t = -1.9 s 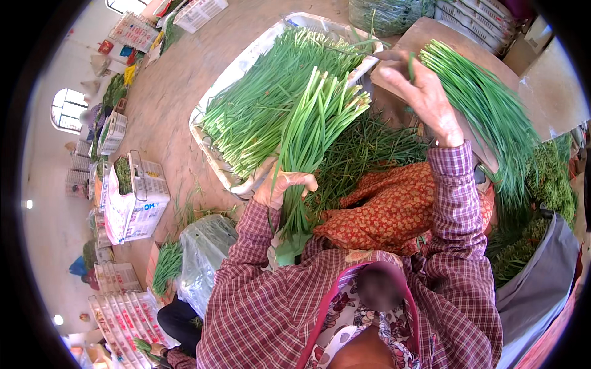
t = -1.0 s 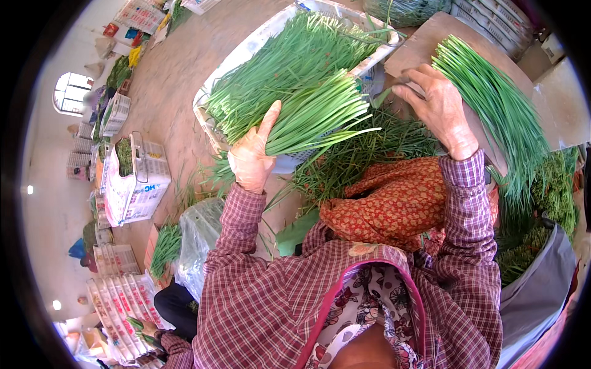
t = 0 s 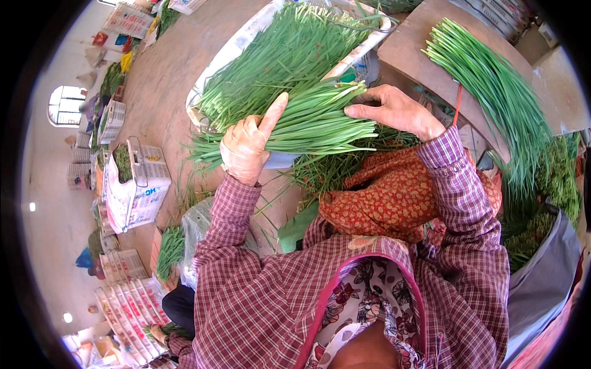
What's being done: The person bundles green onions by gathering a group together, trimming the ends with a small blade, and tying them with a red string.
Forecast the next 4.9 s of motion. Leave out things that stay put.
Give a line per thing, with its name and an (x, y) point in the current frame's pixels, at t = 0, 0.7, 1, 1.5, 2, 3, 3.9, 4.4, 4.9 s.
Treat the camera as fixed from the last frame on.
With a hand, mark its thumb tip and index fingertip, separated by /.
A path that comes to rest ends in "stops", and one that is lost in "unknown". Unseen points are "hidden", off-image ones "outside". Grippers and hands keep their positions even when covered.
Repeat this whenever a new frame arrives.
bunch of green onions: (295, 125) (295, 130) (298, 133) (301, 134) (306, 135) (313, 122) (298, 127) (286, 132) (297, 128)
left hand: (255, 136)/(286, 97) (252, 135)/(279, 105) (258, 129)/(292, 103) (257, 131)/(283, 107) (264, 130)/(294, 106) (305, 164)/(309, 164) (295, 167)/(302, 164) (285, 170)/(292, 170) (295, 168)/(303, 164)
right hand: (348, 112)/(348, 107) (379, 91)/(385, 82) (352, 98)/(356, 89) (379, 87)/(380, 78) (351, 83)/(348, 81) (386, 83)/(386, 73) (375, 80)/(381, 60) (442, 54)/(447, 53) (361, 70)/(368, 65)

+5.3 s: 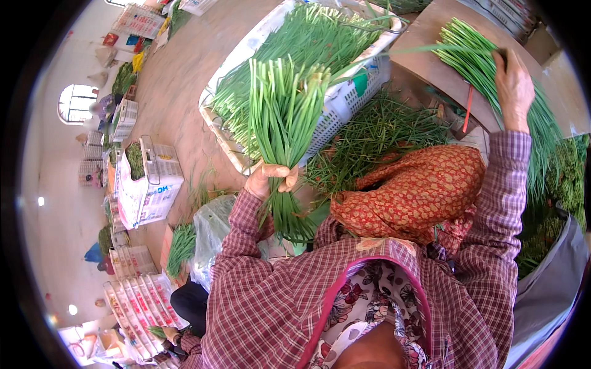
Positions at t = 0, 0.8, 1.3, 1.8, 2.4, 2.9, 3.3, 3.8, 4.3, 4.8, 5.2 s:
bunch of green onions: (284, 137) (283, 128) (302, 128) (305, 131) (320, 132) (325, 134) (330, 133) (309, 140) (315, 139) (317, 136) (295, 135)
left hand: (284, 172)/(292, 174) (281, 161)/(286, 172) (307, 164)/(312, 165) (308, 163)/(315, 167) (324, 168)/(324, 150) (329, 169)/(329, 148) (331, 167)/(330, 147) (312, 172)/(315, 153) (317, 173)/(319, 151) (319, 171)/(323, 157) (299, 169)/(305, 154)
right hand: (492, 52)/(496, 53) (368, 109)/(367, 105) (370, 78)/(373, 63) (425, 50)/(424, 44) (407, 61)/(410, 58) (352, 100)/(359, 82) (363, 83)/(365, 77) (439, 72)/(445, 63) (366, 72)/(367, 77) (375, 66)/(374, 65) (511, 43)/(511, 42)

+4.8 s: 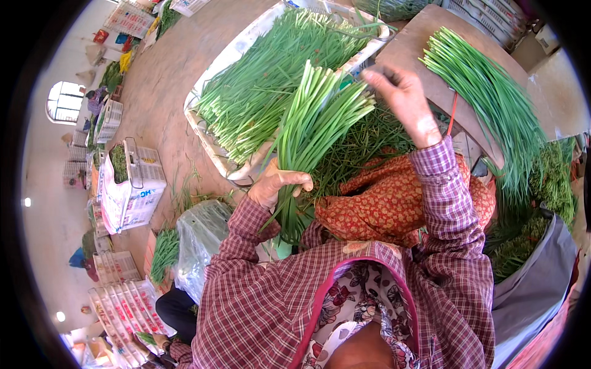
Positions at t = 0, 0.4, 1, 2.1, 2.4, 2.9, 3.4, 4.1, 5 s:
bunch of green onions: (305, 140) (283, 140) (294, 113) (406, 101) (430, 105) (348, 145) (352, 147) (342, 140) (373, 163)
left hand: (306, 175)/(310, 161) (286, 173)/(292, 158) (304, 147)/(312, 154) (419, 184)/(392, 119) (327, 166)/(347, 137) (303, 120)/(330, 86) (298, 134)/(327, 123) (282, 120)/(334, 78) (365, 132)/(398, 97)
right hand: (366, 73)/(364, 72) (502, 54)/(502, 52) (379, 118)/(378, 108) (388, 108)/(387, 94) (434, 124)/(406, 110) (354, 174)/(344, 160) (351, 178)/(343, 157) (349, 168)/(338, 155) (391, 87)/(399, 89)

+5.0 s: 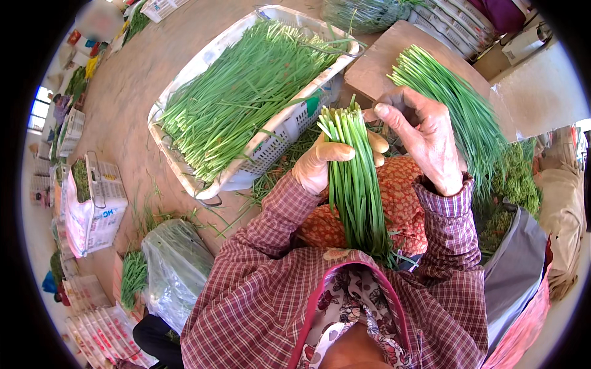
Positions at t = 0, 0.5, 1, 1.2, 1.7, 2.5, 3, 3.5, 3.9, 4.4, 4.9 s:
bunch of green onions: (354, 180) (353, 181) (352, 181) (346, 182) (358, 183) (360, 186) (365, 187) (365, 210) (354, 212) (303, 160) (271, 123)
left hand: (349, 152)/(375, 117) (356, 156)/(384, 123) (358, 160)/(388, 120) (343, 148)/(368, 114) (360, 151)/(378, 125) (383, 153)/(387, 132) (385, 154)/(392, 130) (362, 185)/(389, 169) (363, 186)/(382, 172) (289, 113)/(304, 98) (240, 91)/(246, 86)
right hand: (376, 110)/(382, 111) (388, 94)/(397, 93) (417, 42)/(414, 38) unknown

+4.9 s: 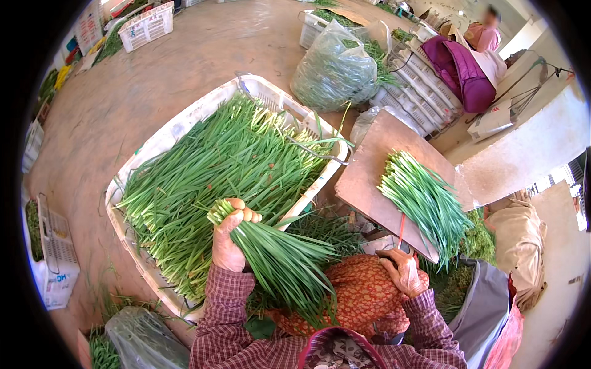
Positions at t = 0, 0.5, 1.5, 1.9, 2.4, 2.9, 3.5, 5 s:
bunch of green onions: (275, 256) (283, 253) (337, 249) (320, 247) (305, 235) (307, 231) (286, 212) (366, 284)
left hand: (237, 215)/(238, 204) (216, 208)/(217, 198) (248, 207)/(250, 199) (228, 198)/(231, 196) (196, 200)/(201, 196) (201, 198)/(207, 195) (183, 171)/(194, 176) (404, 312)/(417, 306)
right hand: (383, 260)/(382, 253) (389, 260)/(389, 251) (408, 259)/(413, 248) (400, 237)/(396, 232) (391, 294)/(389, 288) (363, 279)/(364, 270) (445, 250)/(437, 247) (427, 298)/(423, 289)

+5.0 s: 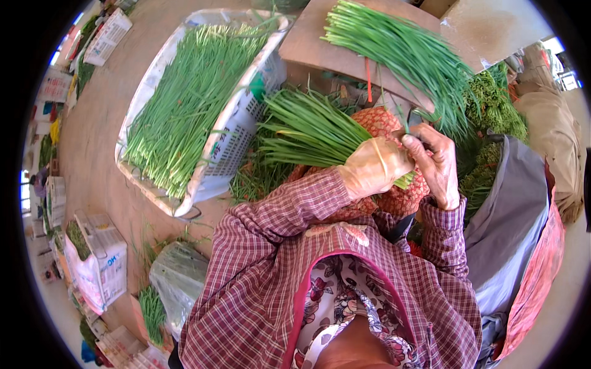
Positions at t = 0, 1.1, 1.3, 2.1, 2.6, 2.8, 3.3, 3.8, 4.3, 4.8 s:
bunch of green onions: (332, 138) (332, 138) (330, 134) (334, 146) (337, 146) (338, 146) (338, 147) (265, 99) (218, 75) outside
single yellow-tipped leaf: hidden (314, 135) (310, 144) (288, 220) stops
left hand: (396, 175)/(410, 165) (415, 205)/(425, 195) (414, 206)/(425, 196) (400, 204)/(406, 198) (390, 201)/(391, 197) (398, 199)/(401, 196) (401, 210)/(408, 205) (211, 60)/(209, 41) (173, 49)/(166, 31) outside
right hand: (407, 142)/(402, 133) (339, 153)/(345, 143) (341, 154)/(347, 146) (343, 118)/(337, 110) (340, 124)/(342, 114) (341, 129)/(344, 120) (345, 101)/(351, 95) (296, 108)/(289, 62) (326, 92)/(349, 27) (405, 35)/outside

